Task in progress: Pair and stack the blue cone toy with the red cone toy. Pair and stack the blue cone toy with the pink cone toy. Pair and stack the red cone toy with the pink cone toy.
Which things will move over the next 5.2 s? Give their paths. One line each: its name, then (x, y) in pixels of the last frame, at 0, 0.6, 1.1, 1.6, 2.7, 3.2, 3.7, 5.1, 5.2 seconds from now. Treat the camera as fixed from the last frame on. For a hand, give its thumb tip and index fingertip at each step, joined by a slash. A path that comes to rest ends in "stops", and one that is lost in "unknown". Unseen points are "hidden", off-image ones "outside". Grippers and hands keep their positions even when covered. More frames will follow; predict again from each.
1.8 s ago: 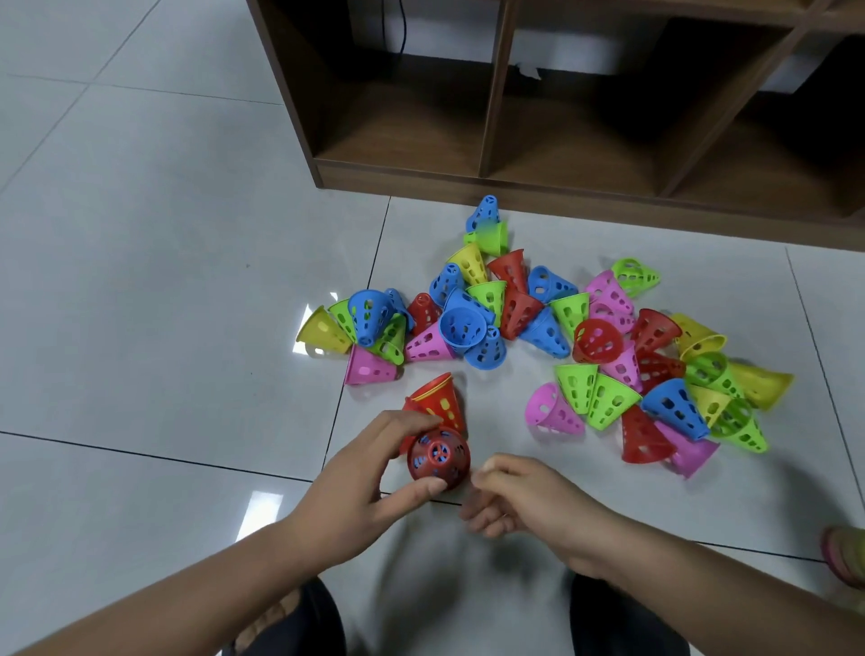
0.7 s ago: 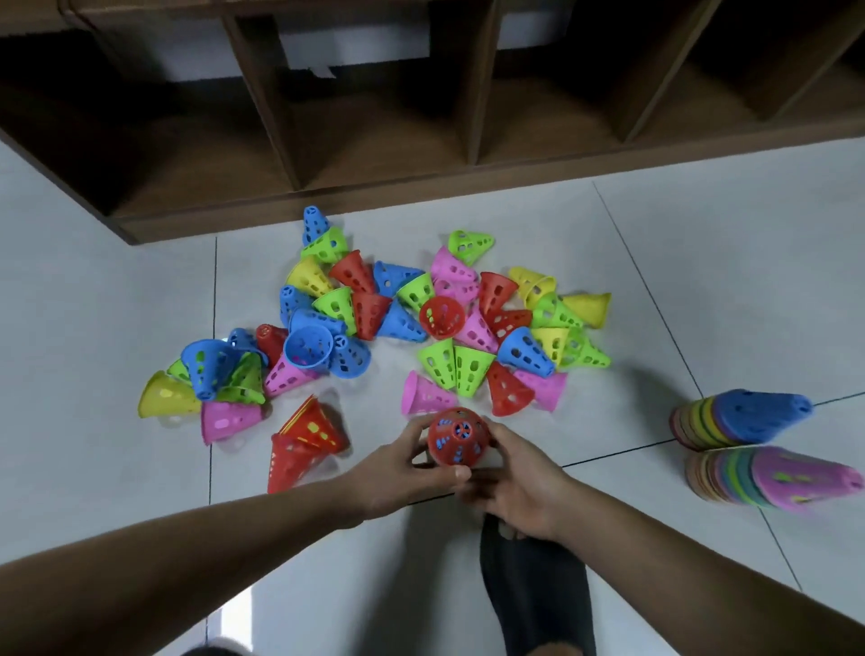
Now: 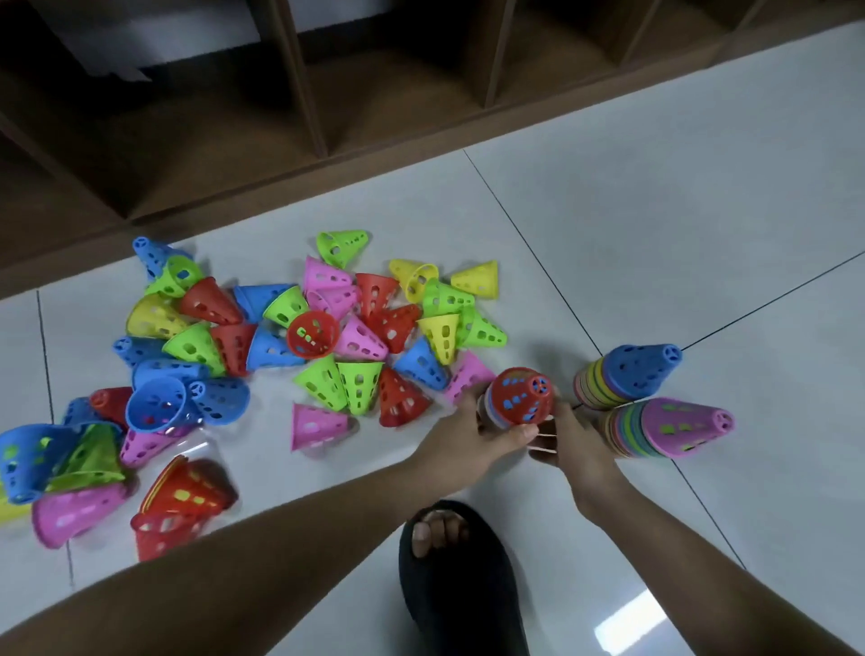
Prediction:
stack of cones with red top: (515, 400) (541, 389) stops
red cone with yellow inside: (189, 490) (189, 490) (189, 490) (189, 490) (245, 460) hidden hidden hidden hidden
red cone: (162, 534) (162, 534) (162, 534) (162, 534) hidden hidden (174, 575) (218, 465) (216, 469)
blue cone: (34, 460) (34, 460) (34, 460) (34, 460) (115, 506) (204, 472) (203, 474) hidden hidden
pink cone: (319, 426) (319, 426) (319, 426) (319, 426) (319, 426) (321, 432) (324, 439) (186, 478) (175, 481)
left hand: (538, 432)/(499, 387) (433, 472)/(422, 445) (165, 500)/(165, 482) outside (114, 539)/(98, 478) (193, 523)/(183, 466) (166, 572)/(145, 533) (204, 494)/(187, 439) (207, 495)/(187, 442)
right hand: (552, 392)/(525, 409) (500, 447)/(485, 459) (354, 459)/(348, 461) (196, 494)/(176, 470) (253, 449)/(248, 452) (252, 449)/(238, 432) (325, 468)/(321, 417) (234, 490)/(180, 417) (229, 492)/(173, 413)

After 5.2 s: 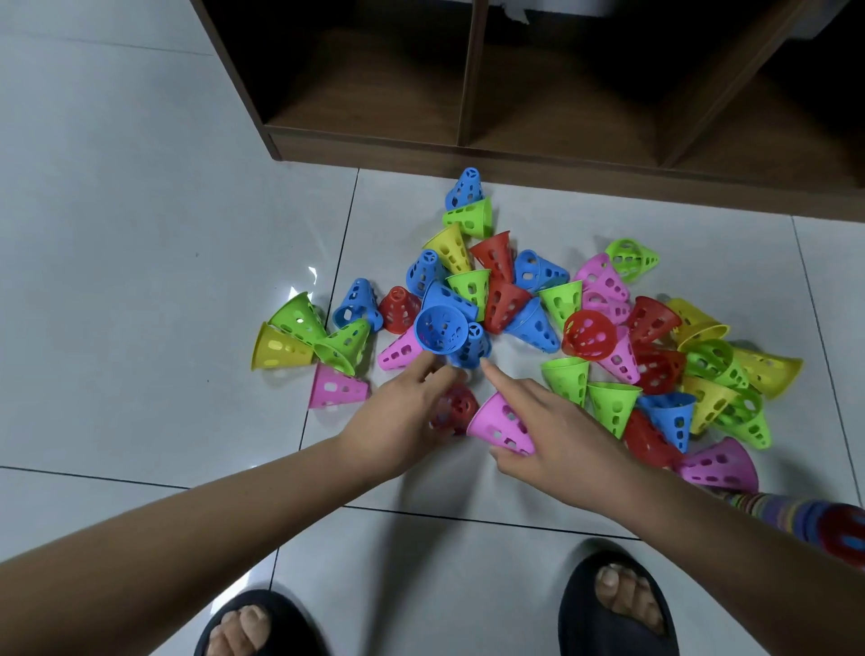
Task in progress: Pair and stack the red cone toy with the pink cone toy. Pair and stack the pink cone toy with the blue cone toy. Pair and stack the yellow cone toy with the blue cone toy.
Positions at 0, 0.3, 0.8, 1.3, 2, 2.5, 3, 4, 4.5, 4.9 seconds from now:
pink cone: (500, 425) (466, 408) (445, 413) (445, 413) (445, 413) hidden hidden hidden hidden hidden
pink cone: (337, 387) (337, 387) (337, 387) (323, 385) (413, 372) (465, 407) (453, 409) (453, 409) (453, 409) hidden
blue cone: (441, 329) (441, 329) (441, 329) (452, 324) (479, 403) hidden hidden hidden hidden hidden
blue cone: (470, 345) (470, 345) (470, 345) (470, 345) (470, 345) (470, 345) (470, 345) (485, 381) (492, 368) (446, 399)
yellow cone: (280, 348) (280, 348) (280, 348) (280, 348) (280, 348) (280, 348) (280, 348) (300, 387) (315, 387) (398, 394)
left hand: (455, 431)/(460, 376) (397, 427)/(406, 379) (333, 426)/(343, 390) (328, 405)/(338, 373) (418, 383)/(408, 340) (464, 422)/(456, 372) (413, 395)/(402, 360) (310, 409)/(292, 363) (329, 409)/(311, 373) (415, 412)/(393, 378)
right hand: (495, 447)/(488, 354) (474, 429)/(467, 349) (456, 392)/(449, 364) (473, 370)/(454, 343) (512, 403)/(507, 390) (497, 410)/(488, 401) (499, 390)/(491, 376) (507, 397)/(501, 373) (515, 376)/(513, 348) (472, 426)/(467, 379)

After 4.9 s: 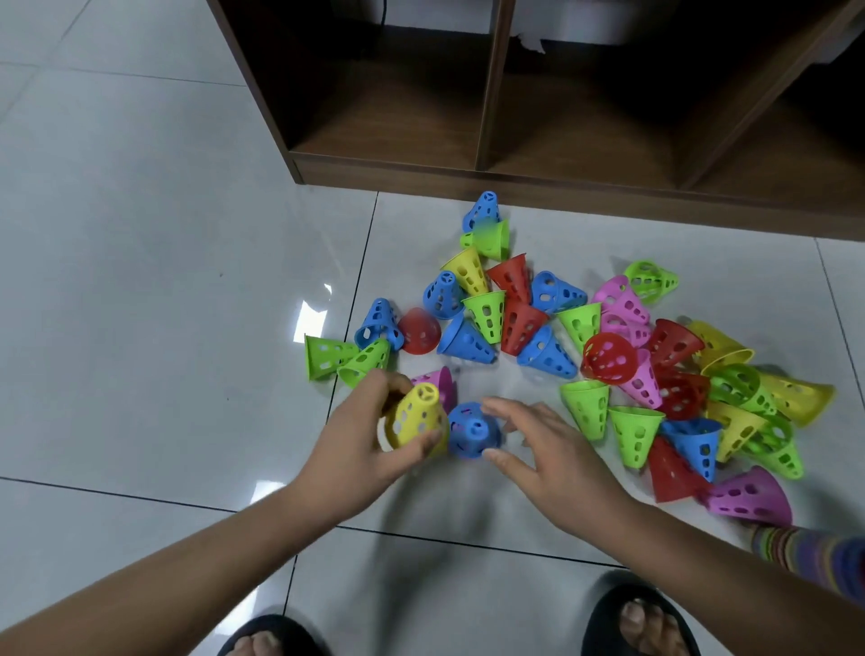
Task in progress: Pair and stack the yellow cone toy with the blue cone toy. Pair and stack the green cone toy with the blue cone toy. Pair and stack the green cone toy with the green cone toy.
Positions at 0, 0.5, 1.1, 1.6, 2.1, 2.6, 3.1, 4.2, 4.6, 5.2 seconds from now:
yellow cone: (416, 417) (445, 441) (446, 443) (446, 443) (446, 443) hidden hidden hidden hidden hidden
green cone: (327, 357) (327, 357) (330, 360) (312, 375) (401, 388) (444, 448) hidden hidden hidden hidden
blue cone: (546, 353) (546, 353) (534, 355) (527, 377) (501, 382) (473, 410) (446, 445) (446, 445) hidden hidden
green cone: (365, 363) (365, 363) (365, 363) (365, 363) (365, 363) (365, 363) (335, 356) (414, 396) (446, 440) (438, 444)
green cone: (587, 406) (587, 406) (587, 406) (587, 406) (587, 406) (587, 406) (587, 406) (539, 448) (521, 441) (480, 445)
left hand: (435, 437)/(413, 401) (453, 465)/(444, 412) (331, 386)/(325, 348) (321, 400)/(304, 370) (429, 415)/(411, 375) (451, 474)/(443, 425) (342, 400)/(341, 356) (423, 427)/(415, 375) (454, 464)/(454, 420) (395, 421)/(412, 379)
right hand: (491, 451)/(486, 402) (511, 426)/(491, 402) (565, 391)/(541, 366) (582, 408)/(548, 401) (535, 378)/(535, 381) (511, 404)/(504, 409) (517, 439)/(507, 427) (518, 487)/(531, 427) (496, 484)/(511, 414) (471, 477)/(471, 409)

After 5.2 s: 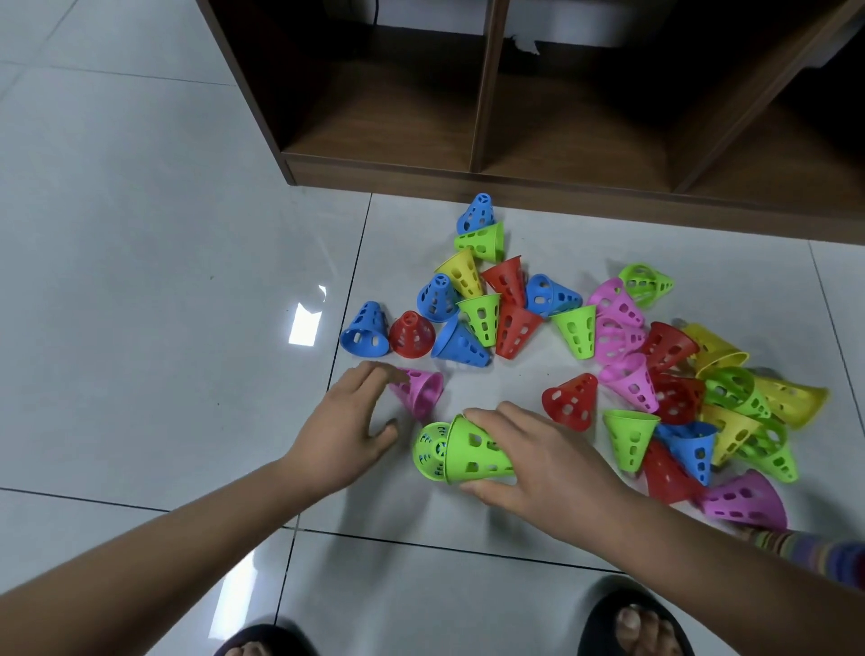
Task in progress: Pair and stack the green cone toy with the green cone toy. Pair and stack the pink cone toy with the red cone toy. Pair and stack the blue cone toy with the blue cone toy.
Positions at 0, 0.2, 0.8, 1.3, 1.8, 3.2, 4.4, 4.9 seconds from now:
green cone: (474, 450) (444, 453) (441, 455) (441, 455) (441, 455) hidden hidden hidden
pink cone: (418, 391) (418, 391) (409, 412) (409, 420) (388, 426) (432, 460) hidden hidden
red cone: (570, 402) (570, 402) (567, 402) (541, 423) (538, 449) (505, 425) (442, 463) (442, 463)
blue cone: (365, 331) (365, 331) (365, 331) (365, 331) (365, 331) (365, 331) (366, 329) (358, 381)
blue cone: (459, 344) (459, 344) (459, 344) (459, 344) (459, 344) (459, 344) (455, 343) (471, 375)
left hand: (389, 426)/(405, 383) (394, 424)/(417, 364) (404, 439)/(388, 405) (415, 448)/(411, 388) (396, 448)/(400, 388) (425, 491)/(434, 438) (372, 367)/(372, 325) (354, 403)/(345, 376)
right hand: (465, 483)/(466, 414) (459, 483)/(462, 422) (565, 404)/(583, 381) (532, 414)/(535, 410) (527, 464)/(541, 397) (492, 436)/(503, 392) (485, 373)/(460, 342) (496, 375)/(471, 352)

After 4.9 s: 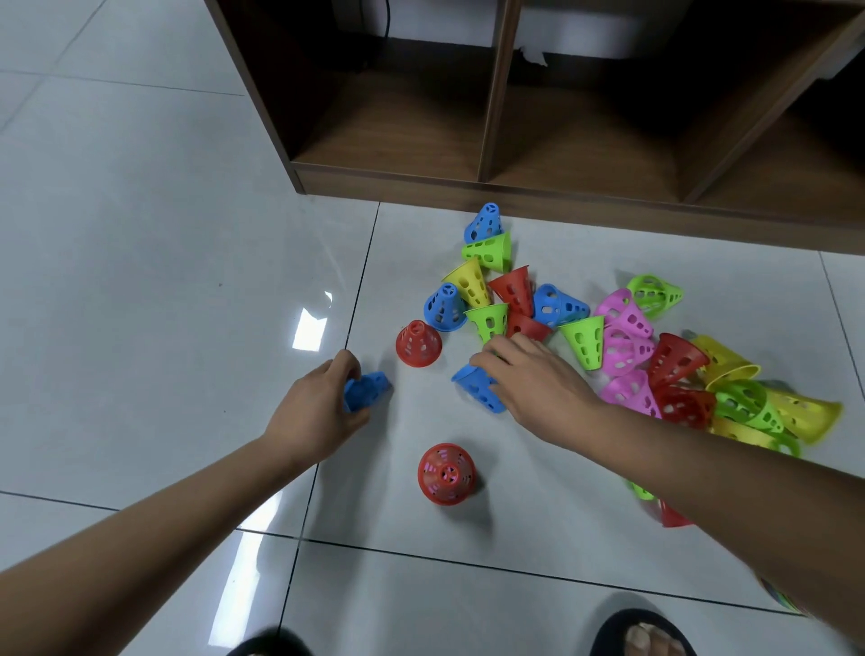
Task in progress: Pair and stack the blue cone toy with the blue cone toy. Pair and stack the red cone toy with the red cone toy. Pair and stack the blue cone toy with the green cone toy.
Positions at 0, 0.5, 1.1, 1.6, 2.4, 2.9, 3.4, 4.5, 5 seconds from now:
blue cone: (365, 391) (369, 390) (439, 463) hidden hidden hidden hidden hidden hidden
blue cone: (478, 385) (480, 399) (489, 420) (444, 475) (444, 475) (444, 475) (444, 475) hidden hidden
red cone: (418, 344) (418, 344) (418, 344) (418, 344) (418, 344) (401, 398) (410, 394) (462, 435) (468, 418)
red cone: (527, 327) (527, 327) (527, 327) (527, 327) (527, 327) (507, 400) (463, 471) hidden hidden
green cone: (584, 341) (584, 341) (584, 341) (584, 341) (584, 341) (584, 341) (584, 341) (584, 341) (579, 373)
left hand: (360, 413)/(351, 385) (377, 416)/(375, 381) (445, 481)/(449, 431) (416, 504)/(418, 427) (401, 384)/(422, 328) (398, 410)/(404, 376) (404, 402)/(395, 373) (467, 446)/(468, 411) (466, 348)/(464, 321)
right hand: (503, 385)/(478, 362) (508, 379)/(506, 384) (518, 414)/(505, 414) (505, 443)/(497, 437) (543, 355)/(533, 340) (533, 396)/(539, 387) (496, 463)/(493, 455) (590, 356)/(581, 322) (588, 364)/(576, 351)

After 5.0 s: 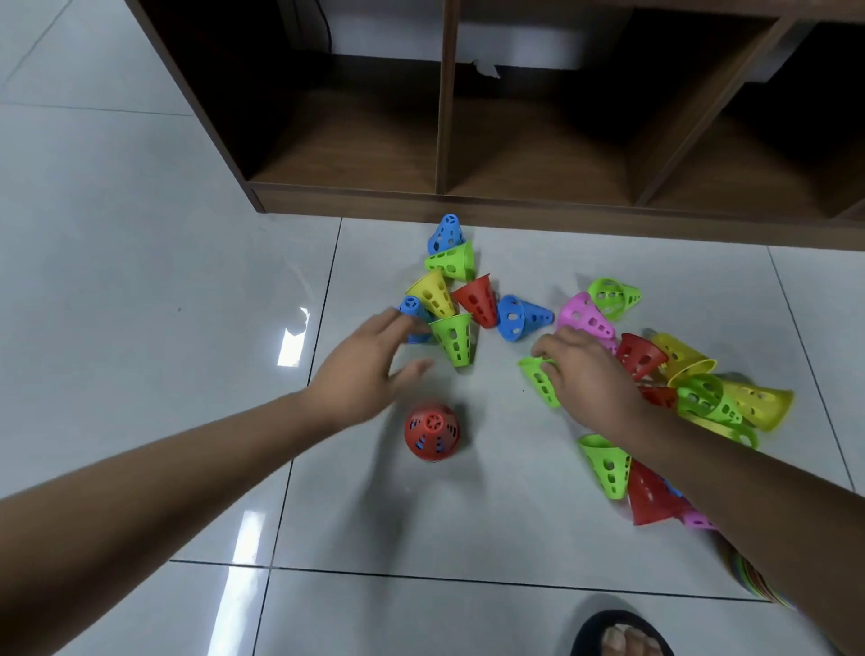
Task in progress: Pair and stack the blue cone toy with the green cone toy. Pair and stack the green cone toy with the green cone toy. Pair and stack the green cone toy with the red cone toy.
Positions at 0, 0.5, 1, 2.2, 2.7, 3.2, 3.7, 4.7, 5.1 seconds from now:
green cone: (541, 379) (496, 399) (439, 432) hidden hidden hidden hidden hidden hidden
blue cone: (414, 318) (410, 335) (405, 363) (472, 436) (576, 474) (616, 492) (616, 492) hidden hidden
green cone: (607, 464) (607, 464) (607, 464) (607, 464) (637, 491) (689, 483) (641, 470) (702, 514) (702, 514)
green cone: (453, 338) (453, 338) (453, 338) (453, 338) (453, 338) (453, 338) (452, 357) (508, 384) (612, 454)
red cone: (651, 496) (651, 496) (651, 496) (651, 496) (651, 496) (651, 496) (664, 504) (693, 521) (663, 519)
left hand: (428, 361)/(425, 333) (403, 344)/(410, 314) (394, 363)/(396, 343) (460, 442)/(466, 405) (523, 481)/(552, 442) (482, 432)/(516, 396) (421, 386)/(466, 356) (520, 403)/(517, 372) (616, 473)/(616, 426)
right hand: (552, 368)/(540, 356) (527, 391)/(520, 389) (466, 426)/(464, 429) (615, 486)/(626, 435) (631, 470)/(630, 473) (674, 472)/(661, 476) (617, 452)/(609, 455) (718, 546)/(723, 536) (667, 553)/(676, 501)

